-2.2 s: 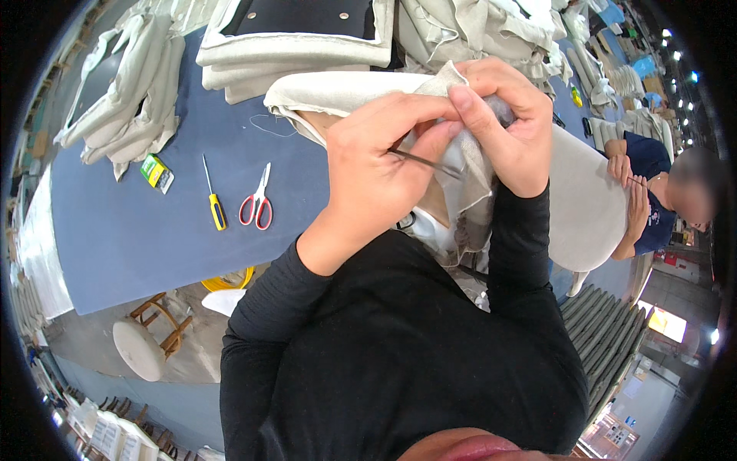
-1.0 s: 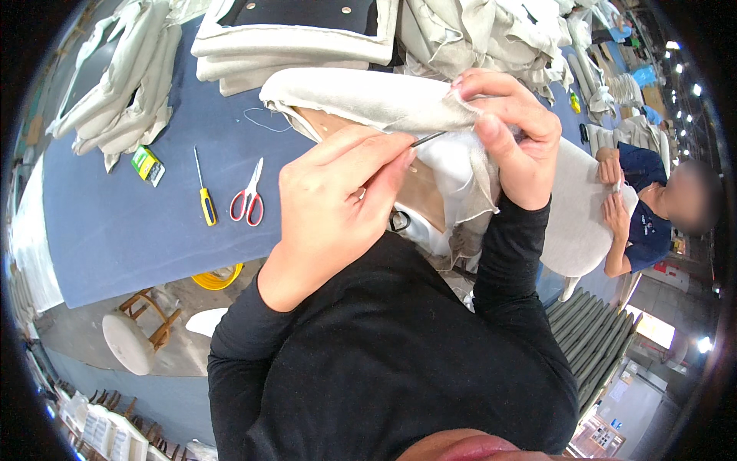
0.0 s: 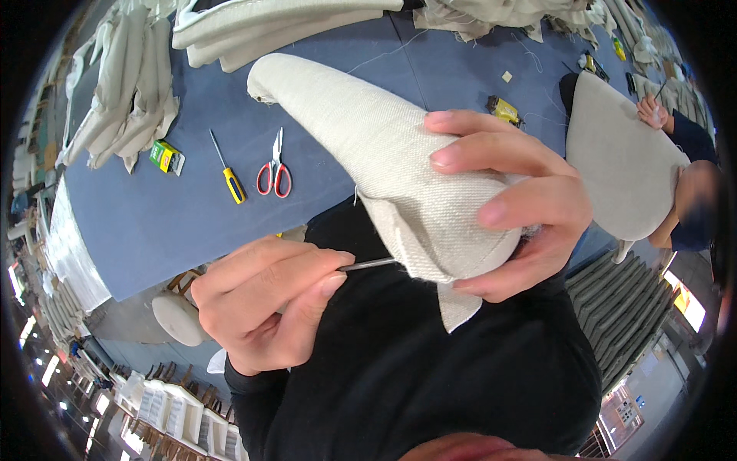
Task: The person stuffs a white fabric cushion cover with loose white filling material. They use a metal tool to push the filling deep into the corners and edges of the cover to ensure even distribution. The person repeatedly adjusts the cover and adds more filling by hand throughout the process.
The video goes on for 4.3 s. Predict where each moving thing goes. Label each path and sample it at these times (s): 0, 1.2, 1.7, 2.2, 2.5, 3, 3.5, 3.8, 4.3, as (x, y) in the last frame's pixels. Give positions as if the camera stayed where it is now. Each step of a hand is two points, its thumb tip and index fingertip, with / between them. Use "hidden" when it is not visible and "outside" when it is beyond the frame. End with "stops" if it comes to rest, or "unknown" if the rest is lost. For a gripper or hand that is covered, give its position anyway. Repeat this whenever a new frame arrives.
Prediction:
beige fabric-covered seat cushion: (403, 167) (390, 175) (381, 176) (375, 182) (373, 182) (378, 179) (411, 198) stops
thin metal stuffing tool: (363, 265) (378, 276) (376, 282) (359, 275) (369, 279) (366, 278) (250, 148) outside (443, 5)
wad of white fiber filling: (526, 228) (511, 234) (508, 237) (504, 239) (500, 239) (502, 230) (522, 139) (508, 59) (493, 45)
left hand: (338, 270)/(337, 255) (365, 285)/(361, 263) (356, 290)/(355, 271) (356, 279)/(356, 264) (359, 284)/(361, 272) (353, 281)/(355, 271) (316, 176)/(298, 154) (430, 30)/(405, 9) (471, 40)/(449, 28)
right hand: (458, 278)/(481, 213) (437, 284)/(511, 209) (421, 282)/(505, 181) (428, 286)/(492, 180) (422, 287)/(492, 189) (423, 284)/(497, 175) (480, 178)/(473, 47) (565, 13)/outside (487, 59)/(455, 56)

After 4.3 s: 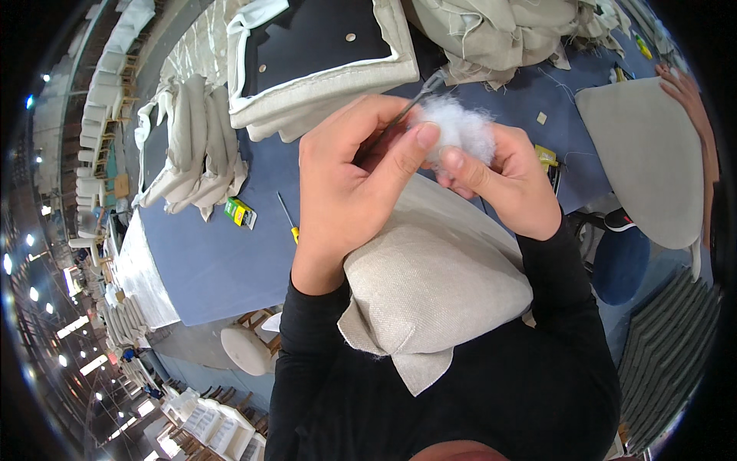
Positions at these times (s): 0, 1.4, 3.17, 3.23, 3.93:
beige fabric-covered seat cushion: (432, 271) (416, 263) (403, 226) (396, 217) (395, 200)
thin metal stuffing tool: (405, 109) (331, 126) hidden (381, 195) (440, 193)
wad of white fiber filling: (457, 133) (504, 325) (482, 155) (489, 137) (529, 171)
left hand: (433, 138)/(418, 127) (360, 88)/(366, 74) (415, 180)/(392, 156) (400, 196)/(386, 174) (421, 206)/(424, 190)
right hand: (445, 155)/(431, 150) (450, 319)/(461, 294) (452, 149)/(445, 124) (458, 143)/(455, 116) (492, 167)/(476, 131)

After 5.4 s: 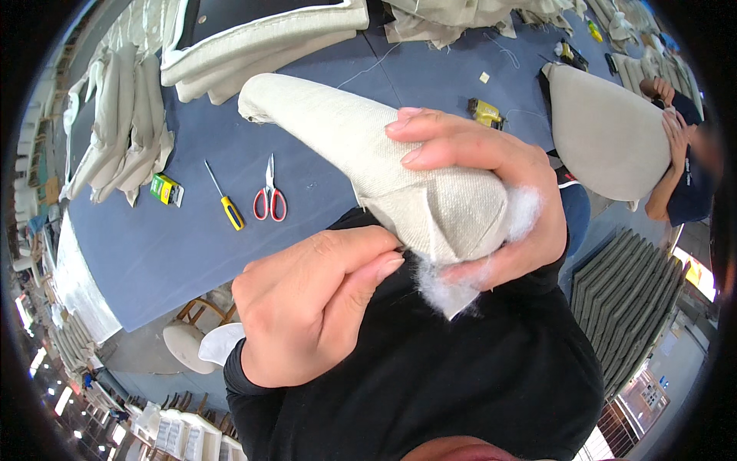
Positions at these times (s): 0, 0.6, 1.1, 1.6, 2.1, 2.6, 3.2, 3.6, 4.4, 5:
beige fabric-covered seat cushion: (391, 161) (377, 192) (363, 202) (349, 205) (357, 195) (340, 198) (333, 206) (336, 194) (353, 161) (357, 201)
thin metal stuffing tool: (402, 249) (371, 286) (377, 302) (368, 299) (358, 295) (355, 283) (348, 287) (345, 274) (374, 228) (347, 268)
wad of white fiber filling: (521, 212) (508, 241) (491, 255) (475, 270) (500, 247) (481, 240) (482, 265) (487, 243) (521, 184) (498, 241)
left hand: (387, 255)/(382, 243) (356, 293)/(346, 287) (363, 300)/(355, 294) (365, 312)/(355, 304) (338, 302)/(334, 300) (340, 287)/(336, 284) (335, 292)/(330, 286) (333, 278)/(332, 274) (346, 235)/(348, 238) (337, 270)/(332, 266)
right hand: (454, 274)/(412, 164) (447, 297)/(399, 197) (427, 296)/(376, 212) (410, 316)/(362, 226) (428, 277)/(381, 198) (426, 291)/(361, 191) (419, 297)/(393, 245) (430, 282)/(403, 221) (447, 252)/(447, 141) (433, 283)/(414, 219)

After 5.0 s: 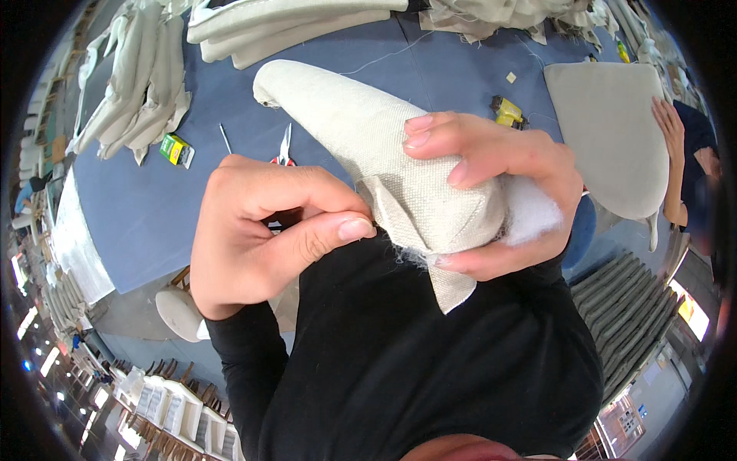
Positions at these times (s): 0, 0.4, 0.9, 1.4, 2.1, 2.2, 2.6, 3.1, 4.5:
beige fabric-covered seat cushion: (391, 156) (380, 155) (372, 153) (372, 157) (436, 181) (436, 185) (393, 186) (403, 107) (421, 131)
thin metal stuffing tool: (374, 224) (379, 236) (381, 246) (362, 264) (457, 101) (460, 105) (442, 119) (422, 134) (286, 206)
wad of white fiber filling: (530, 211) (525, 215) (527, 235) (525, 230) (549, 140) (553, 141) (534, 155) (558, 100) (551, 116)
left hand: (363, 223)/(357, 220) (359, 238)/(353, 238) (353, 251)/(350, 254) (336, 268)/(323, 262) (444, 251)/(459, 97) (445, 248)/(461, 97) (401, 173)/(367, 124) (398, 153)/(401, 134) (289, 208)/(281, 186)
right hand: (456, 254)/(456, 173) (451, 256)/(448, 190) (464, 259)/(466, 211) (453, 278)/(483, 195) (506, 234)/(491, 107) (514, 228)/(494, 103) (473, 218)/(481, 94) (489, 125)/(477, 35) (464, 118)/(471, 67)

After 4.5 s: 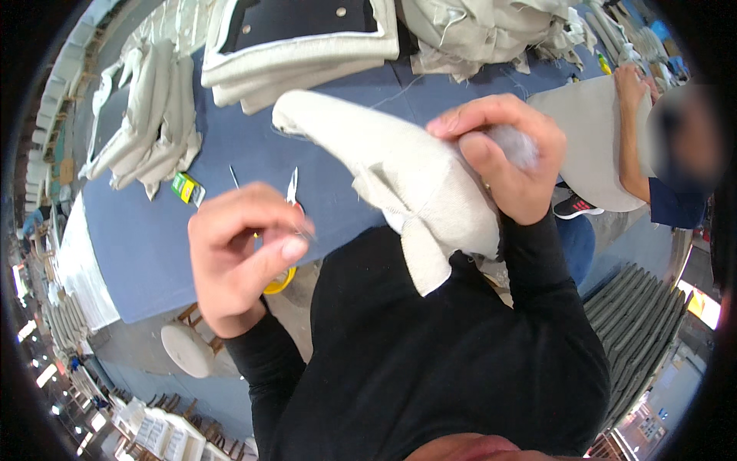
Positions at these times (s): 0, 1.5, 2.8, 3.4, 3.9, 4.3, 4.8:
beige fabric-covered seat cushion: (409, 173) (452, 136) (454, 152) (434, 154) (417, 160) (416, 161) (411, 160)
thin metal stuffing tool: (304, 234) outside (459, 146) (446, 193) (439, 212) (432, 219) (416, 229)
wad of white fiber filling: (512, 148) hidden (552, 142) (540, 176) (530, 202) (528, 177) (526, 194)
left hand: (307, 236)/(300, 218) outside (442, 157)/(438, 152) (426, 202)/(424, 196) (423, 218)/(421, 209) (407, 226)/(402, 216) (393, 238)/(389, 228)
right hand: (442, 159)/(446, 117) (484, 162)/(493, 112) (493, 140)/(505, 108) (490, 227)/(496, 157) (482, 248)/(481, 185) (485, 250)/(492, 198) (480, 253)/(491, 181)

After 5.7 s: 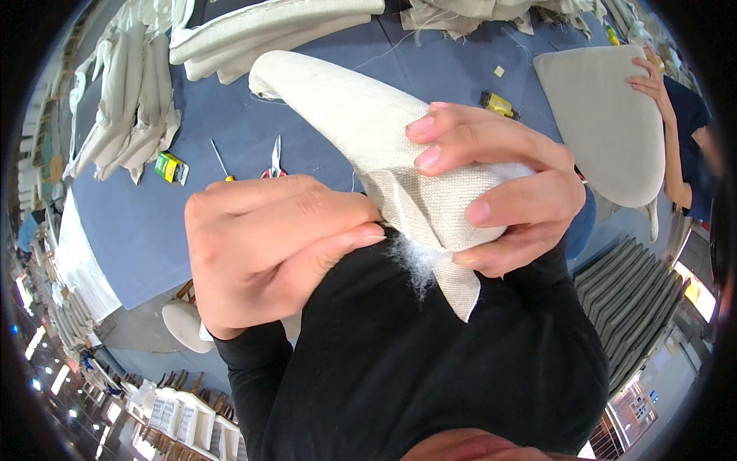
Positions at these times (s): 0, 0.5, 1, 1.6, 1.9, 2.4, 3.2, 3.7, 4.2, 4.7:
beige fabric-covered seat cushion: (391, 150) (390, 140) (379, 142) (378, 144) (394, 136) (382, 151) (398, 150) (390, 150) (367, 158) (361, 168)
thin metal stuffing tool: (383, 222) (377, 212) (371, 219) (363, 228) (355, 232) (377, 236) (389, 236) hidden hidden hidden
wad of white fiber filling: (512, 172) (527, 185) (512, 200) (508, 199) (534, 177) (521, 205) (519, 185) (510, 186) (495, 193) (489, 197)
left hand: (371, 225)/(365, 215) (355, 219)/(352, 213) (364, 228)/(360, 223) (356, 242)/(355, 224) (328, 254)/(327, 241) (361, 251)/(359, 237) (373, 254)/(372, 242) (362, 245)/(354, 241) (348, 252)/(343, 243) (356, 257)/(350, 251)
right hand: (458, 260)/(465, 214) (465, 239)/(484, 171) (443, 251)/(469, 180) (443, 248)/(453, 165) (468, 239)/(472, 146) (465, 254)/(450, 172) (436, 257)/(492, 110) (420, 249)/(475, 101) (409, 265)/(450, 118) (418, 267)/(439, 151)

